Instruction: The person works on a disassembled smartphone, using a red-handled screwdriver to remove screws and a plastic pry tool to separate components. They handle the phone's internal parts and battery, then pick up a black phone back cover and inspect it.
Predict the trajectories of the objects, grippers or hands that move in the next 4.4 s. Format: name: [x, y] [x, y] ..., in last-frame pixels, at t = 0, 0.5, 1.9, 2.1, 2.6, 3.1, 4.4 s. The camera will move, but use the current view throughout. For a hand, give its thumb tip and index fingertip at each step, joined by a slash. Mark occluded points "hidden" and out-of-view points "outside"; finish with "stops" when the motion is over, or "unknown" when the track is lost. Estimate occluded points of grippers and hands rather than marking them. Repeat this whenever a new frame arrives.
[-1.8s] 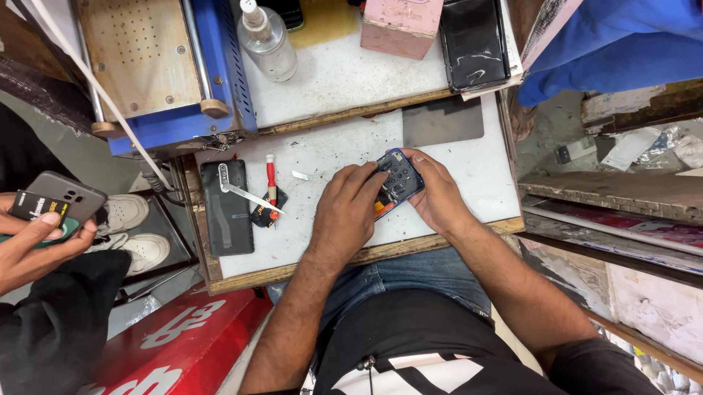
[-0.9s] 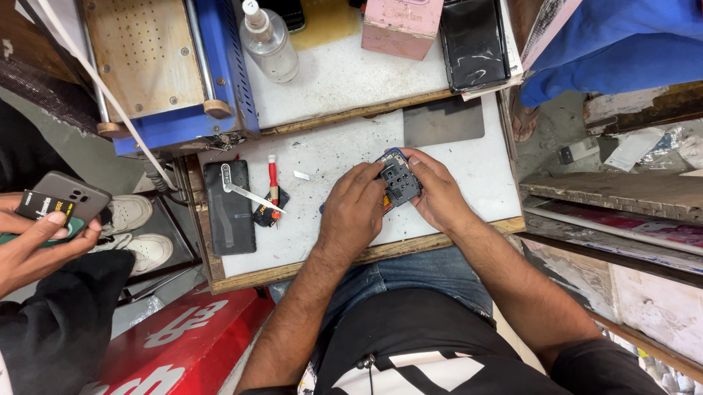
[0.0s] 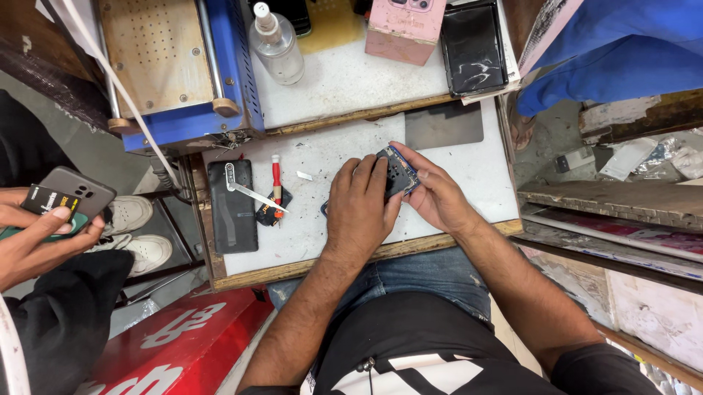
opened blue smartphone: [390, 179] [354, 140] [348, 114] [347, 118] [345, 137] [340, 136] [333, 131]
cracked phone with red rubber band: hidden hidden [450, 88] [450, 88] [450, 88] [426, 98] [329, 2]
left hand: [399, 198]/[382, 159] [379, 155]/[365, 118] [365, 132]/[357, 97] [355, 132]/[355, 101] [359, 159]/[357, 116] [356, 161]/[353, 120] [351, 154]/[348, 117]
right hand: [417, 172]/[391, 147] [393, 121]/[368, 106] [374, 112]/[362, 98] [365, 125]/[355, 99] [369, 154]/[370, 115] [430, 133]/[435, 79] [338, 49]/outside

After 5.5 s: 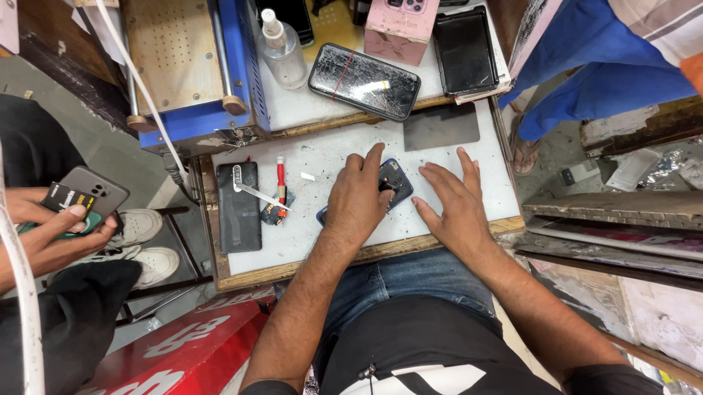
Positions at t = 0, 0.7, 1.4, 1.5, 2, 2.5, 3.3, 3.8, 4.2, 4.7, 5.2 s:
opened blue smartphone: [382, 189] [362, 201] [375, 200] [376, 200] [381, 199] [384, 199] [383, 196] [387, 198] [375, 219] [369, 227] [372, 225]
left hand: [391, 198]/[380, 147] [375, 194]/[359, 159] [391, 207]/[377, 179] [394, 207]/[378, 177] [378, 213]/[384, 198] [382, 207]/[382, 204] [380, 199]/[382, 197] [385, 204]/[387, 194] [374, 191]/[373, 186] [373, 203]/[373, 204] [379, 199]/[377, 199]
right hand: [417, 201]/[422, 171] [399, 190]/[386, 180] [399, 198]/[386, 190] [403, 196]/[386, 190] [409, 191]/[395, 186] [406, 190]/[392, 185] [403, 194]/[388, 181] [405, 191]/[393, 179] [405, 198]/[389, 188] [403, 206]/[387, 197] [407, 202]/[390, 192]

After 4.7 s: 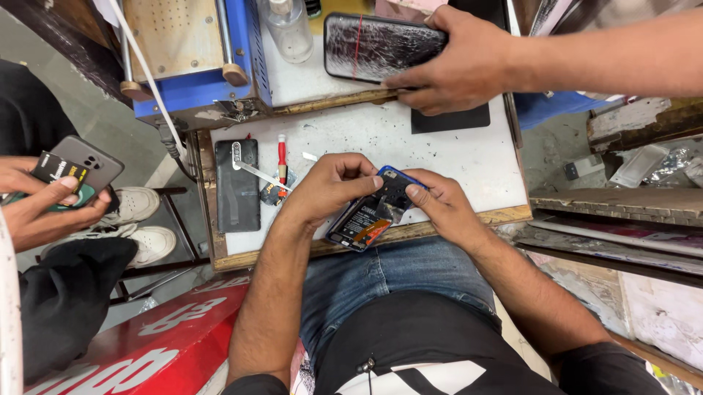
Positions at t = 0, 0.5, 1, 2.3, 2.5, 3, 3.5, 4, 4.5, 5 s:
opened blue smartphone: [372, 210] [376, 208] [392, 164] [379, 164] [379, 165] [379, 165] [378, 168] [372, 172] [375, 166] [385, 166]
left hand: [379, 184]/[378, 185] [385, 181]/[382, 181] [390, 189]/[393, 161] [416, 178]/[403, 152] [413, 177]/[401, 142] [410, 179]/[402, 144] [415, 185]/[410, 152] [401, 179]/[412, 152] [407, 182]/[402, 148] [384, 169]/[380, 134]
right hand: [409, 189]/[393, 179] [413, 185]/[396, 174] [422, 155]/[405, 145] [437, 153]/[409, 147] [438, 153]/[410, 145] [426, 162]/[408, 144] [425, 162]/[408, 148] [420, 165]/[405, 152] [417, 171]/[403, 148] [411, 174]/[403, 146]

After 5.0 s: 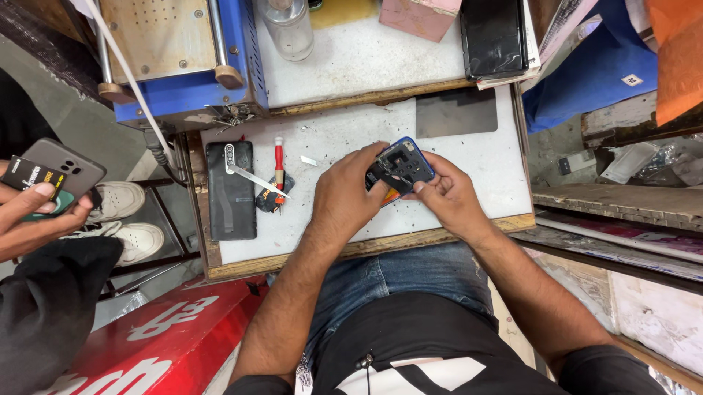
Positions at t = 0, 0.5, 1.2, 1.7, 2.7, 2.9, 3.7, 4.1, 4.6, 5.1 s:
opened blue smartphone: [390, 176] [387, 182] [389, 203] [398, 201] [406, 217] [411, 209] [380, 190] [412, 202] stops
red-handled screwdriver: [279, 169] [279, 169] [279, 169] [284, 164] [262, 177] [278, 170] [277, 178] [349, 168] [355, 162] [351, 184]
left hand: [389, 180]/[385, 143] [389, 163]/[390, 159] [399, 161]/[397, 152] [288, 177]/[273, 179] [271, 178]/[256, 182] [288, 181]/[274, 174] [286, 179]/[286, 177] [359, 174]/[354, 169] [367, 175]/[334, 134] [365, 193]/[320, 155]
right hand: [416, 184]/[408, 153] [414, 190]/[410, 157] [419, 197]/[423, 151] [418, 205]/[418, 174] [415, 227]/[412, 177] [421, 227]/[417, 178] [401, 219]/[408, 175] [430, 217]/[422, 191] [441, 206]/[440, 192] [432, 201]/[438, 199]

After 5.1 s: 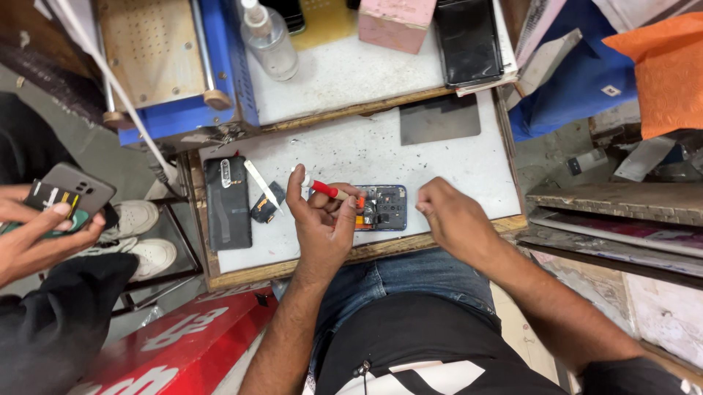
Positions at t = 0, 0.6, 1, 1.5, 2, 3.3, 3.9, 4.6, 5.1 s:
opened blue smartphone: [366, 207] [366, 207] [366, 207] [366, 207] [355, 211] [321, 197] [347, 209] [351, 203] [351, 203]
red-handled screwdriver: [334, 192] [393, 188] [396, 190] [389, 194] [367, 198] [287, 206] [301, 205] [353, 213] hidden
left hand: [349, 200]/[303, 165] [404, 199]/[369, 158] [410, 199]/[379, 163] [406, 199]/[370, 171] [383, 200]/[346, 177] [307, 205]/[251, 188] [320, 207]/[270, 187] [371, 218]/[345, 197] [373, 236]/[386, 219]
right hand: [418, 205]/[424, 203] [415, 206]/[425, 195] [415, 208]/[427, 197] [409, 208]/[423, 201] [390, 220]/[406, 190] [368, 204]/[333, 158] [395, 229]/[381, 193] [390, 232]/[384, 216] [390, 233]/[385, 212]

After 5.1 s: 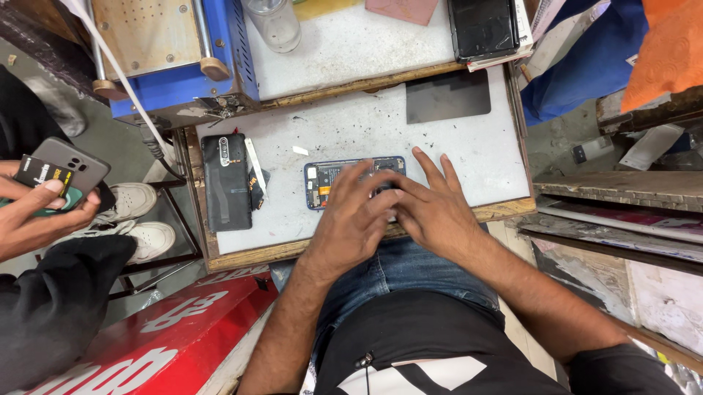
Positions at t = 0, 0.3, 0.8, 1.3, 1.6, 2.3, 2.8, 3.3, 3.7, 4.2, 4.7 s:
left hand: [377, 217]/[392, 197] [383, 198]/[392, 182] [379, 200]/[399, 177] [376, 205]/[402, 187] [382, 207]/[388, 182] [377, 205]/[392, 182] [373, 196]/[342, 165] [385, 197]/[360, 173] [393, 199]/[373, 183] [390, 195]/[359, 177] [371, 186]/[344, 167]
right hand: [394, 215]/[389, 193] [438, 166]/[436, 153] [421, 154]/[425, 150] [428, 151]/[428, 146] [436, 150]/[442, 143] [413, 183]/[412, 181] [399, 197]/[405, 189] [398, 202]/[403, 194] [401, 199]/[406, 191] [394, 203]/[400, 177] [383, 204]/[383, 178]

